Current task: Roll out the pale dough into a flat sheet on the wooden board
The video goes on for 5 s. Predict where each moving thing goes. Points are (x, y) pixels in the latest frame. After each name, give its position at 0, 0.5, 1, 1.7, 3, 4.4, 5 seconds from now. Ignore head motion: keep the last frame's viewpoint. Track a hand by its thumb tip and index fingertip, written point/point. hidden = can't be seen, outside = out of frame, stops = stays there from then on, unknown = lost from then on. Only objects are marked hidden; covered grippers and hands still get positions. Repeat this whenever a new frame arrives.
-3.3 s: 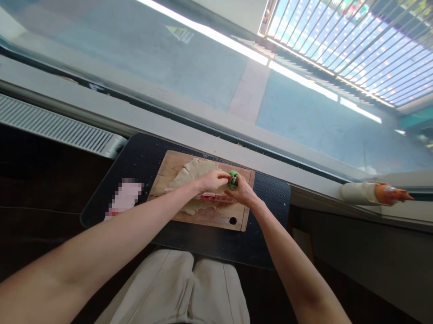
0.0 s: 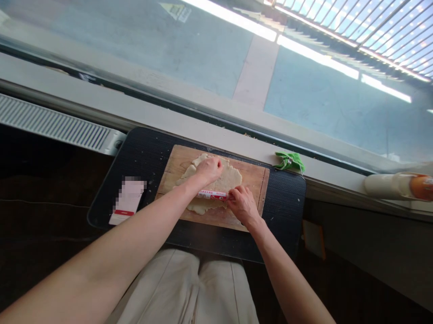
wooden rolling pin with red and white label: (211, 194) (209, 194) (212, 190) (209, 176) (211, 164) (210, 169) (210, 168)
left hand: (221, 166)/(220, 169) (211, 174)/(209, 177) (206, 176)/(203, 182) (200, 164)/(199, 152) (206, 148)/(206, 136) (208, 159)/(206, 147) (208, 154)/(205, 140)
right hand: (228, 201)/(228, 198) (231, 202)/(228, 195) (232, 196)/(229, 191) (228, 170)/(231, 157) (228, 152)/(233, 141) (222, 168)/(226, 157) (219, 164)/(227, 153)

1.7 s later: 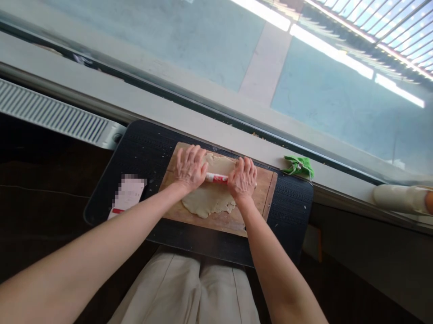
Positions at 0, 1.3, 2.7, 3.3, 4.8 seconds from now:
wooden rolling pin with red and white label: (215, 178) (217, 166) (216, 171) (216, 170) (216, 179)
left hand: (207, 165)/(206, 152) (213, 148)/(214, 134) (215, 161)/(213, 147) (215, 155)/(213, 140) (217, 180)/(221, 164)
right hand: (235, 173)/(239, 160) (237, 154)/(242, 142) (229, 171)/(234, 159) (227, 166)/(235, 154) (223, 182)/(230, 168)

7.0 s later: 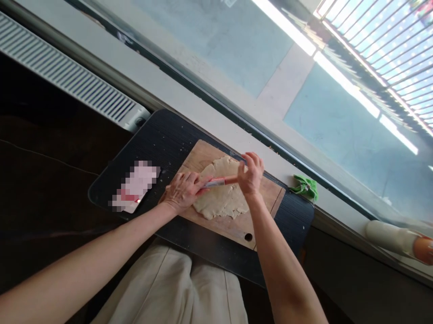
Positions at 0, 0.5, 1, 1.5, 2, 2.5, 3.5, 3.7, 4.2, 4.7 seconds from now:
green cloth: (306, 188) (294, 183) (277, 195) (256, 211) (244, 216) (279, 202) (320, 192) stops
wooden rolling pin with red and white label: (206, 184) (214, 182) (211, 183) (211, 183) (211, 182) (211, 182) (236, 188) (232, 197) stops
left hand: (206, 187)/(211, 175) (207, 189)/(211, 177) (208, 189)/(212, 176) (212, 188)/(214, 178) (211, 188)/(214, 178) (212, 188)/(215, 177) (238, 182)/(239, 166) (230, 195)/(236, 179) (235, 189)/(239, 172) (233, 186)/(238, 171)
right hand: (247, 160)/(246, 154) (293, 187)/(291, 179) unknown

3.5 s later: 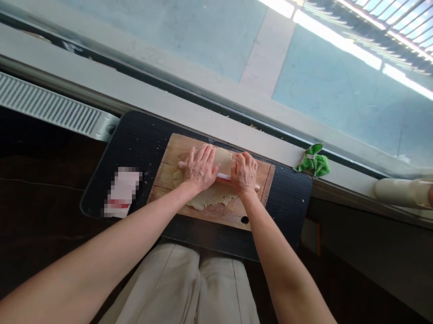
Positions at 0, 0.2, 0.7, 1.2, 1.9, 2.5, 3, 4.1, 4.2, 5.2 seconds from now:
wooden rolling pin with red and white label: (219, 176) (216, 186) (218, 183) (217, 183) (218, 180) (214, 192) (211, 201) (210, 169) (211, 164) (209, 177)
left hand: (218, 170)/(217, 153) (214, 184)/(216, 166) (217, 177)/(219, 160) (215, 175)/(217, 158) (217, 170)/(215, 152) (209, 190)/(211, 172) (199, 213)/(206, 195) (199, 152)/(195, 136) (200, 150)/(195, 134) (196, 177)/(198, 160)
right hand: (236, 167)/(236, 159) (231, 180)/(231, 169) (232, 176)/(234, 164) (230, 178)/(234, 164) (232, 173)/(238, 159) (225, 194)/(228, 179) (226, 215)/(223, 201) (219, 162)/(220, 151) (219, 160)/(221, 148) (206, 178)/(210, 163)

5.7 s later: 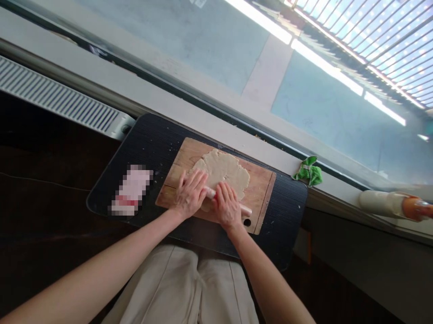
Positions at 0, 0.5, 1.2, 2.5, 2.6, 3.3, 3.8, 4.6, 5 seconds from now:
wooden rolling pin with red and white label: (214, 194) (210, 208) (208, 196) (204, 190) (202, 177) (210, 187) (215, 176) (238, 171) (236, 173)
left hand: (204, 190)/(208, 175) (204, 189)/(207, 173) (200, 186)/(202, 169) (200, 195)/(203, 179) (196, 181)/(196, 165) (207, 193)/(210, 177) (212, 176)/(218, 165) (238, 166)/(241, 155) (237, 166)/(242, 154)
right hand: (215, 200)/(216, 186) (215, 215)/(212, 202) (213, 193)/(215, 179) (215, 177)/(214, 166) (211, 161)/(211, 149) (220, 175)/(222, 162) (226, 185)/(226, 173) (252, 176)/(252, 169) (310, 173)/(319, 170)

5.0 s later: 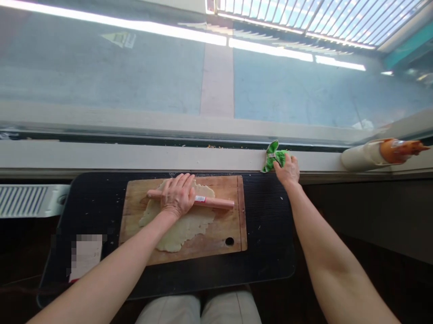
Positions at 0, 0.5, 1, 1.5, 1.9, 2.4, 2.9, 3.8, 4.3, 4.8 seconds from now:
green cloth: (275, 157) (276, 176) (253, 168) (250, 179) (260, 217) (277, 237) (264, 231) (221, 273) (192, 273) (234, 254)
left hand: (192, 190)/(194, 175) (193, 189)/(195, 175) (194, 189)/(196, 175) (194, 189)/(195, 175) (192, 182)/(193, 178) (196, 201)/(195, 190) (194, 205)/(196, 192) (182, 222)/(185, 208) (170, 288)/(178, 275) (153, 286)/(156, 278)
right hand: (275, 162)/(284, 155) (280, 187)/(277, 180) (261, 180)/(254, 173) (256, 193)/(251, 189) (267, 228)/(259, 221) (279, 248)/(274, 239) (266, 238)/(262, 229) (224, 280)/(224, 268) (191, 282)/(193, 272) (231, 269)/(237, 254)

